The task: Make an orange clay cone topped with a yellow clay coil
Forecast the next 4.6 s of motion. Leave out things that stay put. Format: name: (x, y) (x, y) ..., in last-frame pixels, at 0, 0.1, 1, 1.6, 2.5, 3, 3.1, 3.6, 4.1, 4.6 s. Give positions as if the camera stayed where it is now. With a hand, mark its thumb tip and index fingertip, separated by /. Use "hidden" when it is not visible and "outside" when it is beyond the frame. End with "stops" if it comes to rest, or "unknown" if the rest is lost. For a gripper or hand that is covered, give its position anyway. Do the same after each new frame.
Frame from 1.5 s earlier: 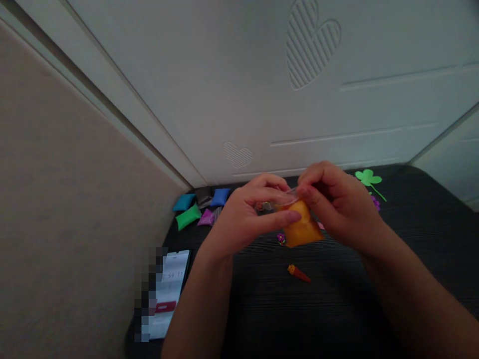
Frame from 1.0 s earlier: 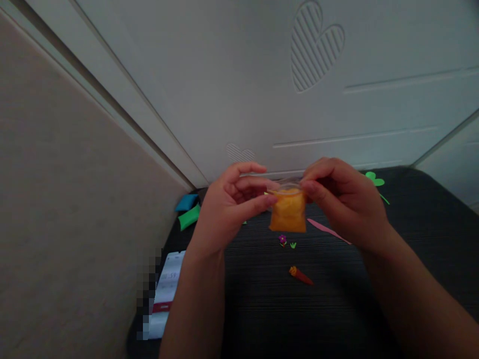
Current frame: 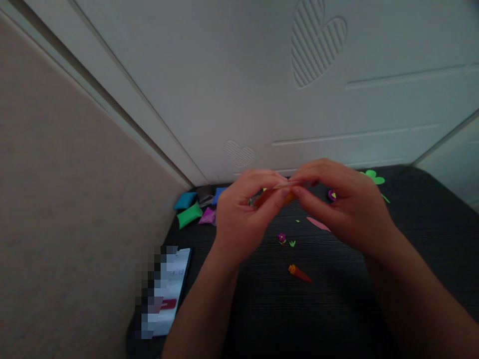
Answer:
bag of yellow clay: (286, 195) (288, 196) (285, 183) (289, 178) (284, 174) (258, 200) (252, 216) (250, 236) stops
orange clay cone with yellow top: (299, 273) (299, 273) (299, 273) (299, 273) (299, 273) (299, 273) (299, 273) (294, 283) (292, 246) (290, 241)
left hand: (288, 193)/(293, 189) (290, 193)/(294, 189) (289, 187)/(289, 175) (295, 185)/(293, 172) (275, 173)/(283, 175) (265, 202)/(266, 198) (259, 215)/(259, 215) (250, 232)/(245, 221) (298, 260)/(294, 240) (293, 252)/(293, 243)
right hand: (296, 191)/(290, 192) (296, 190)/(292, 193) (294, 182)/(294, 176) (295, 177)/(300, 179) (296, 176)/(289, 192) (293, 214)/(289, 228) (297, 233)/(290, 237) (301, 284)/(300, 281) (299, 250)/(297, 240) (297, 253)/(293, 241)

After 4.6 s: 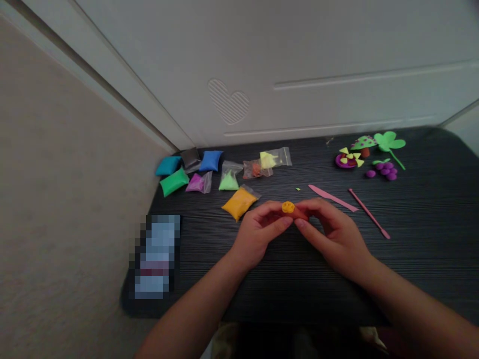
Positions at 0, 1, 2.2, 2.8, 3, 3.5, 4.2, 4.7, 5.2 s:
orange clay cone with yellow top: (293, 210) (291, 218) (287, 215) (284, 212) (284, 212) (284, 213) (290, 220) stops
left hand: (292, 222)/(293, 212) (294, 225)/(292, 203) (292, 217)/(286, 198) (289, 216)/(282, 197) (288, 215)/(281, 196) (289, 222)/(278, 191) (293, 224)/(282, 192) stops

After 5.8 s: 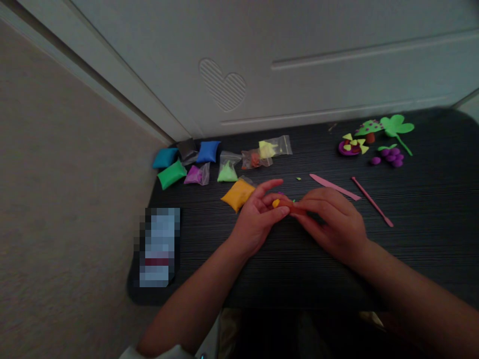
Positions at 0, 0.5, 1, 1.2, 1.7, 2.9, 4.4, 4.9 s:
left hand: (290, 210)/(282, 181) (288, 210)/(280, 181) (294, 216)/(286, 185) (293, 217)/(286, 186) (296, 220)/(288, 187) (289, 214)/(279, 182) (292, 215)/(284, 184) (290, 212)/(280, 182)
right hand: (297, 215)/(293, 208) (295, 216)/(292, 204) (296, 217)/(288, 207) (296, 217)/(285, 205) (294, 219)/(285, 209) (295, 218)/(292, 197) (295, 217)/(286, 205) (295, 216)/(289, 206)

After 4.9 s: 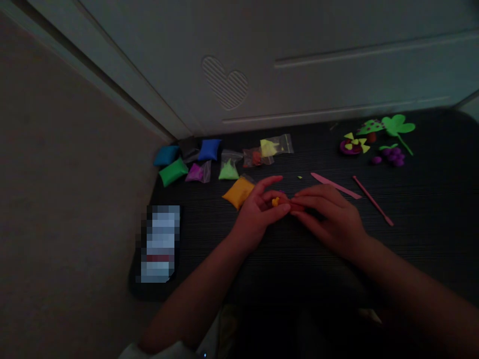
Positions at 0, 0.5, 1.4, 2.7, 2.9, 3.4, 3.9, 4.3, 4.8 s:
orange clay cone with yellow top: (286, 202) (285, 201) (291, 198) (278, 188) (282, 193) (288, 194) (270, 185) (286, 194) (266, 182)
left hand: (292, 209)/(282, 179) (290, 205)/(279, 177) (291, 209)/(288, 186) (274, 189)/(281, 186) (280, 195)/(290, 191) (288, 203)/(288, 196) (273, 186)/(275, 184) (289, 200)/(289, 194) (277, 192)/(273, 184)
right hand: (297, 213)/(290, 203) (297, 211)/(292, 203) (299, 203)/(292, 208) (290, 211)/(281, 214) (296, 203)/(284, 213) (293, 207)/(287, 212) (317, 183)/(305, 187) (292, 216)/(289, 208) (308, 197)/(301, 191)

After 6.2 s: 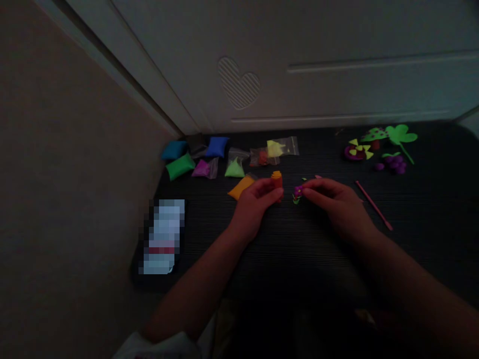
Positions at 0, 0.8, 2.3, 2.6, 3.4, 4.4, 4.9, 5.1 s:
orange clay cone with yellow top: (277, 182) (283, 181) (283, 182) (283, 182) (286, 184) (289, 196) stops
small purple clay flower piece: (297, 191) (374, 166) (362, 170) stops
left hand: (285, 190)/(280, 183) (290, 189)/(285, 183) (290, 189)/(286, 183) (290, 189)/(286, 184) (293, 193)/(289, 186) (297, 200)/(295, 198) (299, 204)/(295, 201) (300, 206)/(297, 201)
right hand: (302, 191)/(300, 190) (381, 164)/(375, 166) (371, 165)/(368, 166) (386, 169)/(380, 167) (303, 204)/(300, 193) (301, 207)/(298, 196) (299, 208)/(296, 200) (299, 209)/(295, 199)

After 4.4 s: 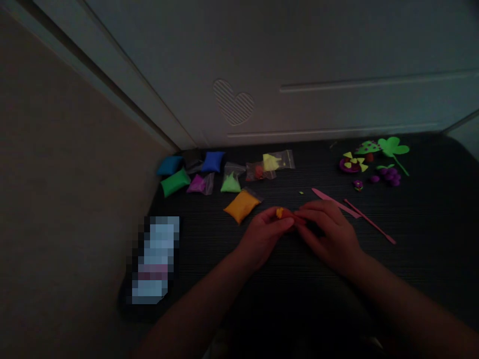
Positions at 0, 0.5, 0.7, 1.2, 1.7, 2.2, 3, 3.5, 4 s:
left hand: (295, 220)/(292, 217) (297, 225)/(293, 220) (298, 227)/(295, 221) (301, 227)/(296, 222) (300, 228)/(294, 223) (299, 230)/(294, 224) (295, 223)/(291, 219) (294, 224)/(293, 213) (289, 218)/(287, 210)
right hand: (299, 225)/(296, 215) (297, 226)/(293, 219) (297, 228)/(292, 219) (299, 228)/(291, 221) (299, 230)/(293, 223) (300, 230)/(296, 223) (300, 229)/(299, 224) (303, 225)/(306, 219) (298, 230)/(301, 221)

